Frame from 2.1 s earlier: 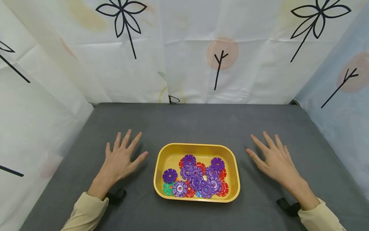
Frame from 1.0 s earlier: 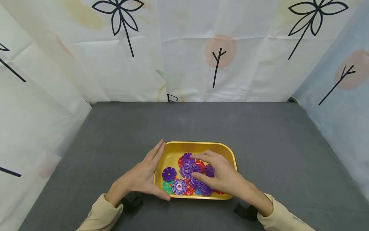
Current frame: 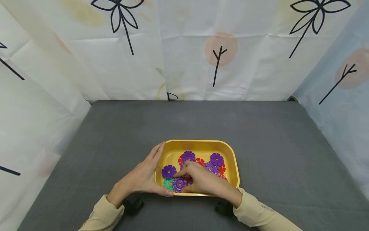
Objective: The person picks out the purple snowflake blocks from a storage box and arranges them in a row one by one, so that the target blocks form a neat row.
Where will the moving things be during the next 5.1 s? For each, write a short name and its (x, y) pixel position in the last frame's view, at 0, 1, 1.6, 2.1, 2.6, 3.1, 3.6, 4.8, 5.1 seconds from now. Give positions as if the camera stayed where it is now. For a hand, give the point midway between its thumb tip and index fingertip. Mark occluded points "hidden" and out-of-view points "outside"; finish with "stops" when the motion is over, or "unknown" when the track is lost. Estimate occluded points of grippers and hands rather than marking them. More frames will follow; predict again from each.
yellow plastic tray: (197, 168) (197, 168) (195, 167) (195, 166) (189, 166) (184, 166) (180, 165) (181, 162) (181, 162)
purple snowflake block: (180, 185) (184, 178) (189, 170) (211, 145) (212, 128) (199, 123) (194, 128) (192, 125) (192, 124)
left hand: (168, 166) (167, 167) (167, 167) (166, 142) (161, 139) (155, 140) (152, 140) stops
right hand: (175, 186) (177, 182) (183, 172) (206, 147) (208, 129) (194, 126) (190, 129) (195, 124) (201, 122)

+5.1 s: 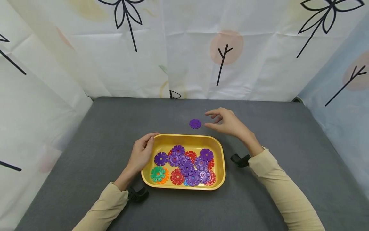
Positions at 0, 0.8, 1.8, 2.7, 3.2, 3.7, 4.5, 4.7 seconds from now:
purple snowflake block: (186, 166) (186, 166) (186, 168) (193, 155) (209, 128) (212, 119) (205, 126) (208, 126)
right hand: (205, 121) (182, 168) (182, 171) (191, 159) (207, 130) (211, 120) (205, 126) (207, 126)

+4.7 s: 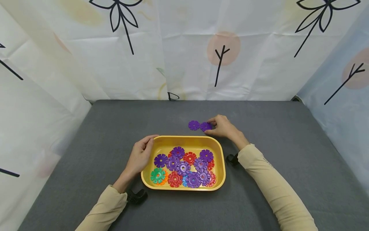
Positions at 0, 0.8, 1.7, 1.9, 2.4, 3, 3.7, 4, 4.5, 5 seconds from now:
right hand: (205, 127) (202, 125) (201, 125) (202, 126) (198, 115) (156, 144) (155, 162) (155, 164) stops

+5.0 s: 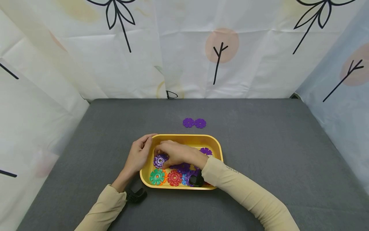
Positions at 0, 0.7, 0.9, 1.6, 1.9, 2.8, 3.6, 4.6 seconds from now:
purple snowflake block: (161, 161) (161, 159) (161, 157) (167, 141) (184, 124) (213, 123) (212, 123) (208, 123)
right hand: (157, 163) (156, 164) (157, 163) (163, 143) (181, 125) (211, 123) (210, 123) (206, 118)

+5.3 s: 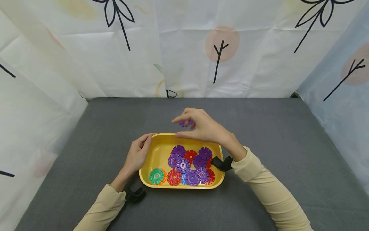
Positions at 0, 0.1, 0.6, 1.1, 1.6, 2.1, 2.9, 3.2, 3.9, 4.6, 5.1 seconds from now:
purple snowflake block: (183, 166) (183, 166) (183, 166) (182, 165) (180, 162) (178, 159) (177, 164) (177, 164) (178, 162) (187, 136) (202, 121)
right hand: (174, 131) (171, 136) (172, 163) (177, 170) (175, 166) (172, 162) (173, 167) (172, 169) (172, 167) (183, 141) (199, 124)

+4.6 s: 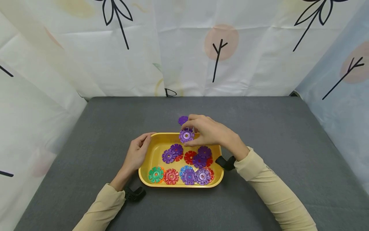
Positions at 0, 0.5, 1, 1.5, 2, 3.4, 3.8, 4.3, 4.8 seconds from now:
purple snowflake block: (186, 135) (201, 120) (218, 119) (220, 122) stops
right hand: (182, 140) (198, 123) (215, 120) (217, 123) (216, 122) (160, 147) (155, 159) (161, 161) (163, 161)

